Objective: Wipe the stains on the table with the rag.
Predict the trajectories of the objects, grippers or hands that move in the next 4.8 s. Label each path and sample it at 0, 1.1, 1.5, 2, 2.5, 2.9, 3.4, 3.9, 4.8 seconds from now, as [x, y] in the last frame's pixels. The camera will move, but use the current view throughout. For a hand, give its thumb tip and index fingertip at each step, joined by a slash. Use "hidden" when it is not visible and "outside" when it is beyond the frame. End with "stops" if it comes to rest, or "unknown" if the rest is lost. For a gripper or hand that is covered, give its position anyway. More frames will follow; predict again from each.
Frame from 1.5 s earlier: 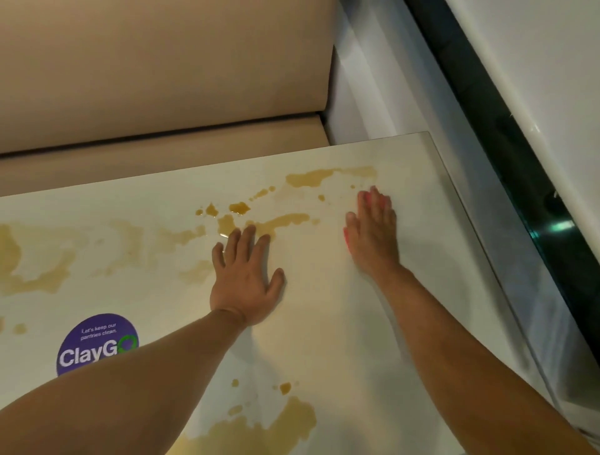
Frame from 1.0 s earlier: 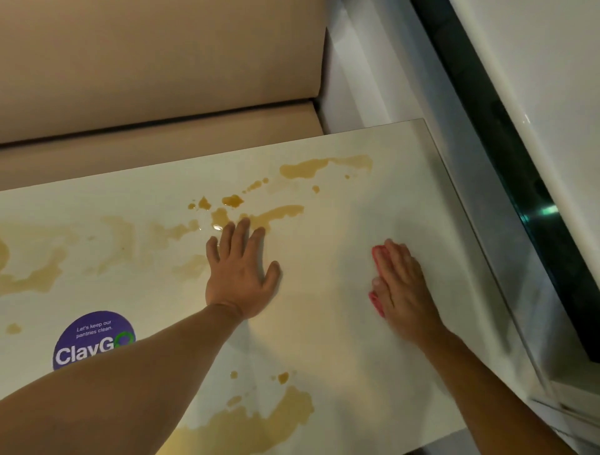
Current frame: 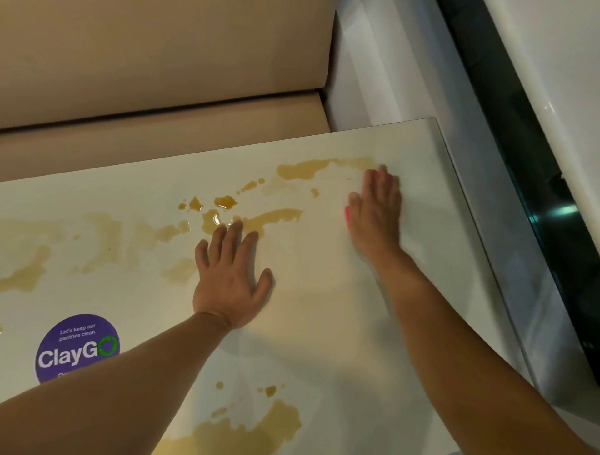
pink-red rag: [370, 203] [350, 288] [354, 206] [405, 249] [340, 255] [412, 194] [344, 279] [352, 177] [320, 197]
right hand: [353, 199]/[369, 180] [334, 292]/[329, 260] [335, 207]/[343, 183] [386, 249]/[386, 221] [323, 259]/[325, 227] [397, 188]/[412, 170] [327, 283]/[327, 251] [336, 175]/[347, 153] [302, 203]/[308, 175]

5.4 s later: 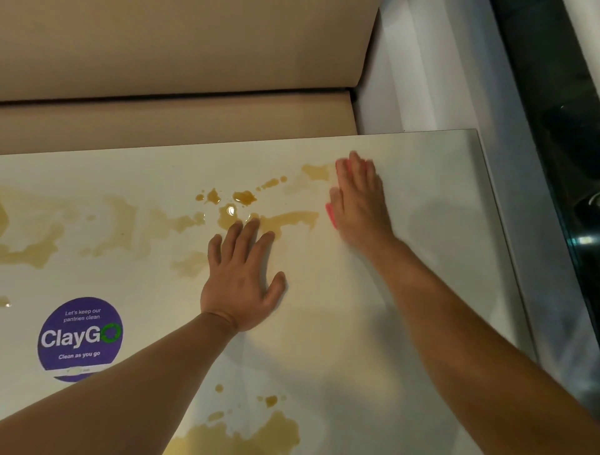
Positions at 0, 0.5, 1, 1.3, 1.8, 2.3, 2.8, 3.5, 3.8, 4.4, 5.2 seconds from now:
pink-red rag: [352, 193] [343, 275] [372, 174] [340, 265] [341, 188] [342, 206] [323, 348] [315, 248] [300, 252] [310, 223] [273, 225]
left hand: [280, 274]/[268, 236] [280, 274]/[268, 236] [280, 275]/[269, 237] [280, 274]/[267, 236] [280, 275]/[268, 236] [281, 274]/[268, 234] [274, 287]/[268, 240] [233, 292]/[226, 251] [231, 292]/[225, 251] [232, 291]/[226, 250] [232, 291]/[223, 247]
right hand: [335, 198]/[343, 169] [323, 280]/[331, 243] [355, 174]/[369, 150] [319, 271]/[326, 234] [322, 189]/[332, 161] [322, 213]/[334, 181] [305, 348]/[319, 306] [296, 251]/[309, 219] [279, 254]/[295, 222] [291, 224]/[303, 195] [253, 229]/[260, 197]

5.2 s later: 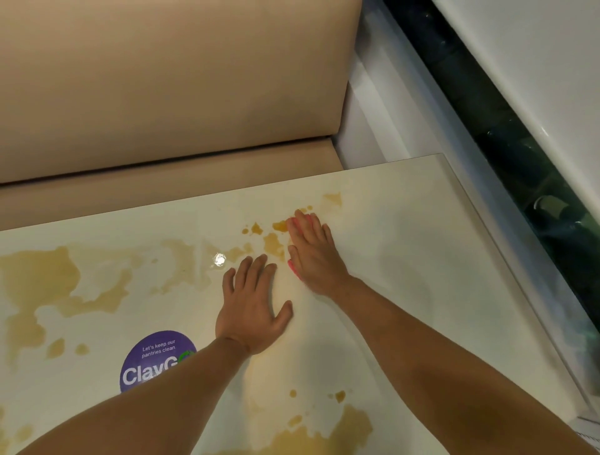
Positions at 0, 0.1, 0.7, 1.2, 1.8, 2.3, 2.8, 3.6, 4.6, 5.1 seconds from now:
pink-red rag: [308, 245] [309, 252] [303, 258] [330, 295] [324, 288] [328, 218] [383, 275] [385, 274] [327, 216] [376, 264]
right hand: [293, 250]/[293, 224] [294, 257]/[294, 229] [289, 267]/[284, 238] [315, 302]/[310, 272] [309, 296]/[312, 262] [313, 221]/[320, 197] [366, 281]/[371, 253] [372, 280]/[367, 254] [313, 216]/[315, 194] [363, 270]/[360, 245]

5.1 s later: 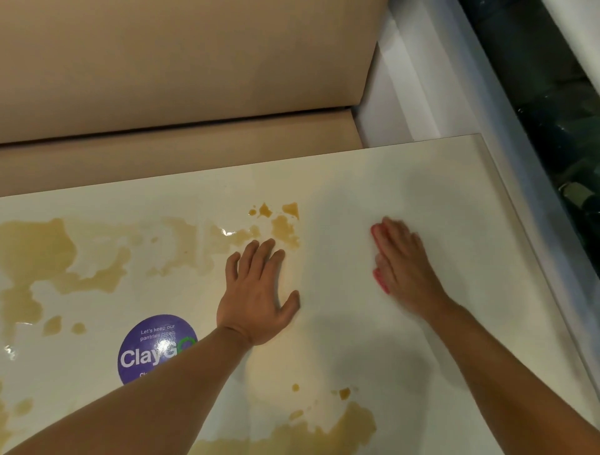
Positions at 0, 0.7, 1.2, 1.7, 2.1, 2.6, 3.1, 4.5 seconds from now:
pink-red rag: [394, 257] [382, 349] [421, 361] [406, 411] [426, 342] [392, 409] outside [373, 356]
left hand: [295, 293]/[279, 254] [295, 294]/[279, 256] [294, 299]/[280, 268] [309, 345]/[305, 304] [310, 347]/[307, 305] [311, 344]/[306, 301] stops
right hand: [379, 263]/[377, 234] [368, 353]/[366, 316] [403, 359]/[423, 329] [379, 410]/[400, 369] [409, 340]/[429, 313] [366, 405]/[385, 364] outside/[365, 411] [356, 355]/[373, 321]

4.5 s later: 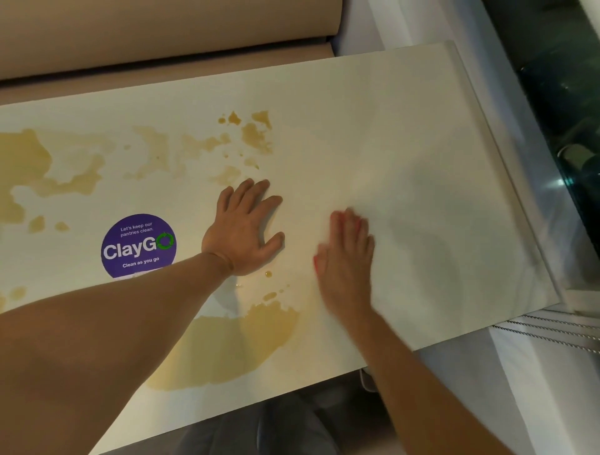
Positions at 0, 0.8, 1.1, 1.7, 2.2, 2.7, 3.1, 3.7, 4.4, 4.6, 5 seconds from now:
pink-red rag: [341, 248] [317, 276] [370, 265] [343, 326] [340, 285] [399, 292] [332, 347] [349, 224] [355, 334] [363, 311] [304, 199]
left hand: [280, 234]/[276, 199] [278, 231]/[277, 200] [278, 231]/[277, 200] [278, 231]/[277, 199] [278, 232]/[277, 201] [278, 232]/[277, 201] [278, 232]/[277, 200] [277, 231]/[277, 199] [208, 219]/[204, 194] [195, 224]/[191, 195] [196, 222]/[191, 193]
right hand: [326, 247]/[342, 217] [297, 283]/[305, 243] [354, 276]/[351, 239] [325, 339]/[322, 298] [324, 286]/[338, 252] [385, 289]/[397, 263] [312, 360]/[315, 319] [331, 230]/[342, 200] [338, 330]/[345, 295] [345, 308]/[354, 274] [285, 197]/[299, 177]

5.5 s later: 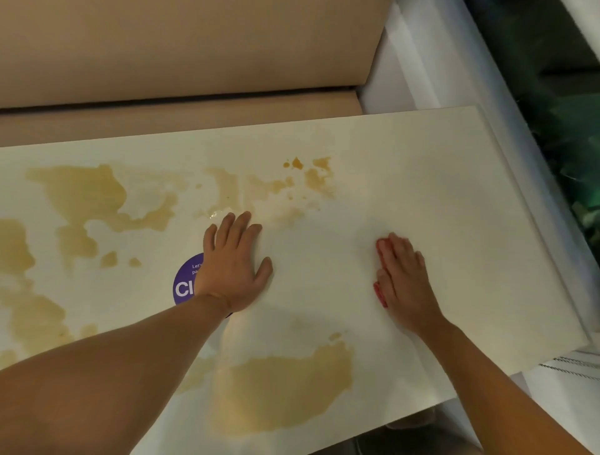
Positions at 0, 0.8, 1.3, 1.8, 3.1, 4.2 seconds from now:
pink-red rag: [397, 272] [378, 257] [309, 277] [357, 215] [299, 203] [328, 274]
right hand: [381, 274]/[381, 246] [363, 264]/[363, 235] [293, 283]/[290, 249] [346, 216]/[359, 193] [287, 207]/[284, 181] [316, 281]/[309, 246]

